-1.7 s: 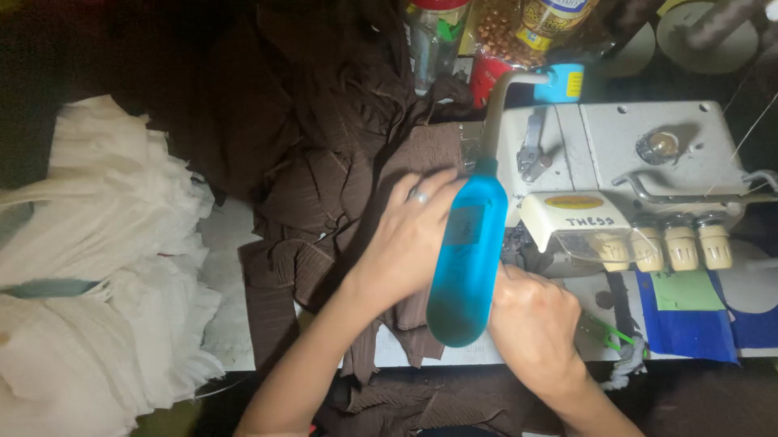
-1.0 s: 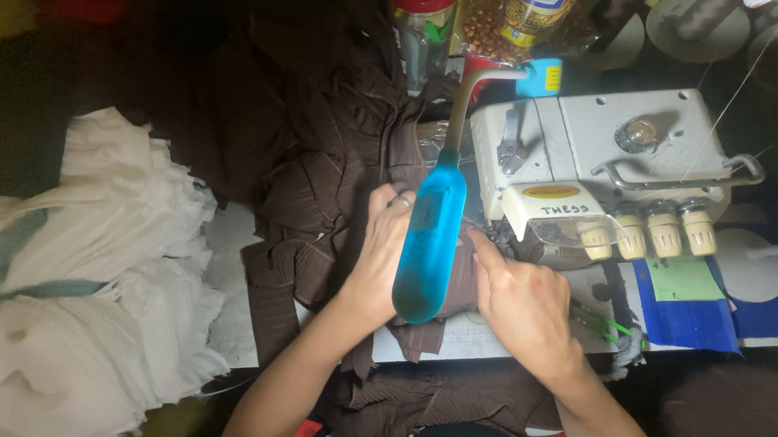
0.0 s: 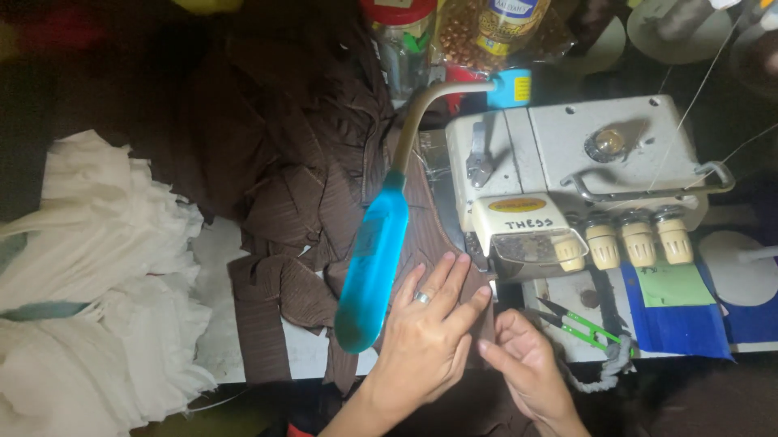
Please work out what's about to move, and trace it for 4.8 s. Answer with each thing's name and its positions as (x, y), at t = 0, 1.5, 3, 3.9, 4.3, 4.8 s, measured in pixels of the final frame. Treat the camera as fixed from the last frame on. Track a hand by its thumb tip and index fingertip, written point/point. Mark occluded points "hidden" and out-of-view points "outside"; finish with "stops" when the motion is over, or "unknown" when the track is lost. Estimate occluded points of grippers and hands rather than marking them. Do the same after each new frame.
brown ribbed garment: (419, 249) (436, 290) (435, 285) (429, 296) (434, 286) (432, 279)
left hand: (465, 336)/(487, 291) (477, 373)/(469, 374) (473, 373)/(432, 368) (483, 415)/(496, 386) (472, 428)/(481, 402) (459, 328)/(459, 322)
right hand: (481, 343)/(490, 338) (486, 383)/(482, 333) (495, 361)/(483, 353) (503, 367)/(494, 385) (494, 379)/(483, 376) (488, 376)/(476, 379)

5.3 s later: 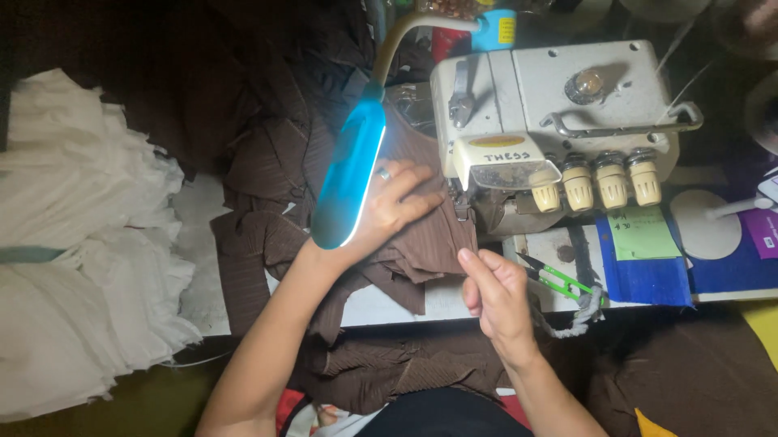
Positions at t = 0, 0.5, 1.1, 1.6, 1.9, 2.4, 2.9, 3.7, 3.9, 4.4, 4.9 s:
brown ribbed garment: (413, 237) (401, 182) (404, 163) (403, 156) (399, 266) (424, 270) (431, 273) (422, 262) (407, 257) (413, 281) (414, 287)
left hand: (426, 200)/(435, 199) (441, 253)/(462, 221) (423, 252)/(445, 239) (422, 215)/(441, 189) (430, 227)/(422, 227) (450, 275)/(456, 220) (449, 264)/(471, 215) (302, 365)/(309, 336) (261, 367)/(284, 368) (326, 417)/(323, 396) (279, 432)/(287, 410)
right hand: (467, 251)/(465, 286) (465, 246)/(470, 282) (466, 226)/(466, 269) (465, 260)/(452, 302) (421, 287)/(435, 300) (440, 329)/(448, 274) (438, 318)/(436, 310) (396, 330)/(406, 332) (433, 317)/(441, 315) (409, 409)/(415, 401) (576, 373)/(582, 365)

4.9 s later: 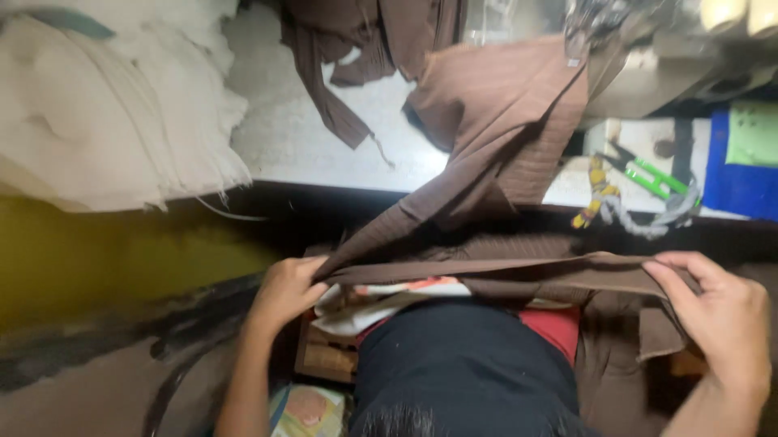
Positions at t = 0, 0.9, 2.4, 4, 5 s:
brown ribbed garment: (486, 158) (528, 133) (556, 104) (550, 97) (503, 134)
left hand: (322, 285)/(331, 269) (514, 162)/(443, 133) (559, 128)/(572, 137) (563, 234)/(574, 223) (491, 74)/(464, 13)
right hand: (654, 268)/(662, 262) (573, 265)/(571, 264) (591, 126)/(585, 79) (521, 19)/outside (515, 259)/(517, 263)

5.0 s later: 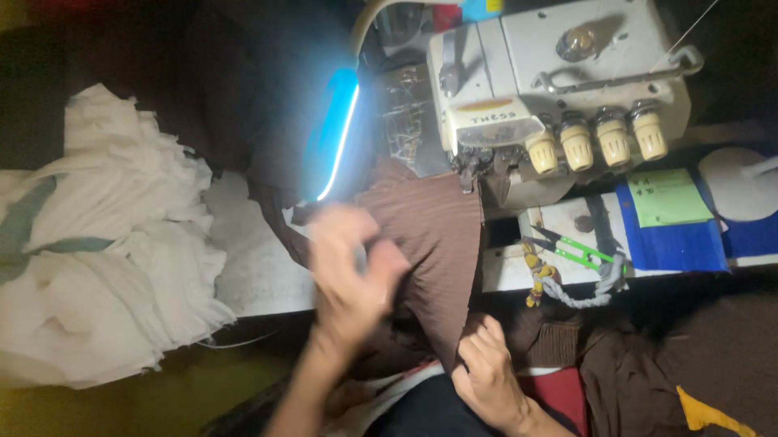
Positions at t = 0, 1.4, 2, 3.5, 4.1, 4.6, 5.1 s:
brown ribbed garment: (432, 249) (425, 257) (423, 264) (420, 204) (418, 199) (416, 221) (419, 231)
left hand: (382, 241)/(349, 206) (421, 355)/(424, 337) (457, 347)/(461, 337) (395, 204)/(350, 194) (376, 141)/(351, 138) (456, 330)/(457, 311) (436, 320)/(442, 318)
right hand: (466, 359)/(466, 365) (433, 349)/(436, 350) (451, 342)/(450, 323) (466, 247)/(451, 236) (473, 227)/(471, 246) (466, 308)/(462, 299) (478, 308)/(460, 289)

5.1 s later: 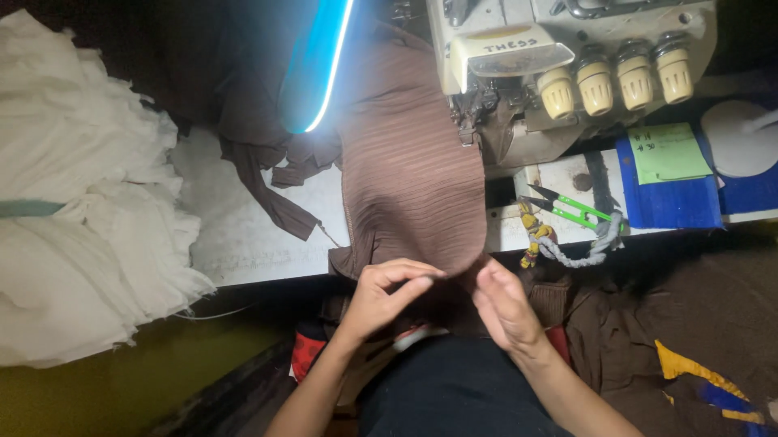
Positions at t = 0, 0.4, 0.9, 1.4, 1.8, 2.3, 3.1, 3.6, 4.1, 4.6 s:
brown ribbed garment: (411, 188) (409, 193) (413, 188) (417, 198) (418, 195) (415, 210) (401, 127) (393, 86) (381, 114) (427, 193)
left hand: (430, 281)/(437, 279) (404, 299)/(411, 291) (368, 254)/(372, 256) (459, 314)/(480, 308) (472, 327)/(485, 313) (369, 231)/(373, 219) (462, 191)/(453, 160) (448, 150)/(433, 117) (423, 101)/(415, 43) (423, 175)/(422, 126)
right hand: (473, 268)/(454, 249) (445, 294)/(444, 272) (494, 292)/(485, 272) (494, 324)/(480, 289) (502, 308)/(477, 298) (471, 342)/(466, 340) (465, 248)/(471, 214) (474, 176)/(461, 154) (471, 194)/(457, 179) (438, 223)/(447, 198)

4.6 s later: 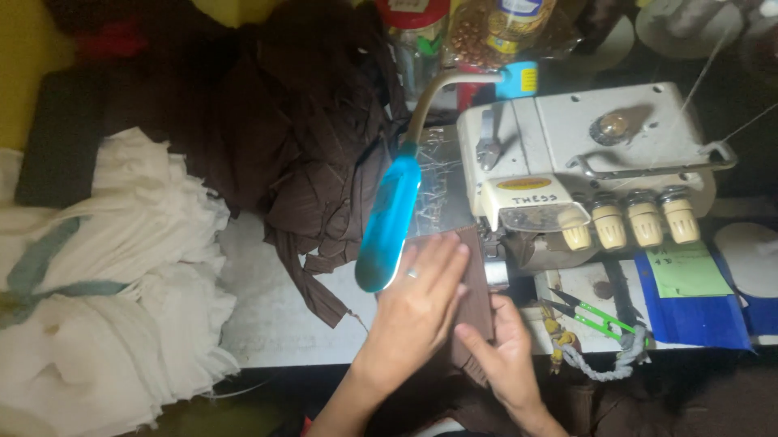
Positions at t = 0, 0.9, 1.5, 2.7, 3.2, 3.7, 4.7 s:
brown ribbed garment: (456, 297) (466, 311) (456, 298) (446, 298) (451, 291) (441, 296) (429, 295)
left hand: (454, 285)/(456, 245) (473, 305)/(496, 260) (535, 384)/(551, 370) (505, 364)/(526, 357) (506, 355)/(520, 340) (457, 314)/(427, 317) (391, 210)/(391, 177)
right hand: (464, 324)/(472, 299) (501, 385)/(494, 365) (552, 357)/(551, 304) (529, 361)/(519, 356) (525, 352)/(515, 353) (467, 339)/(464, 336) (466, 338)/(462, 345)

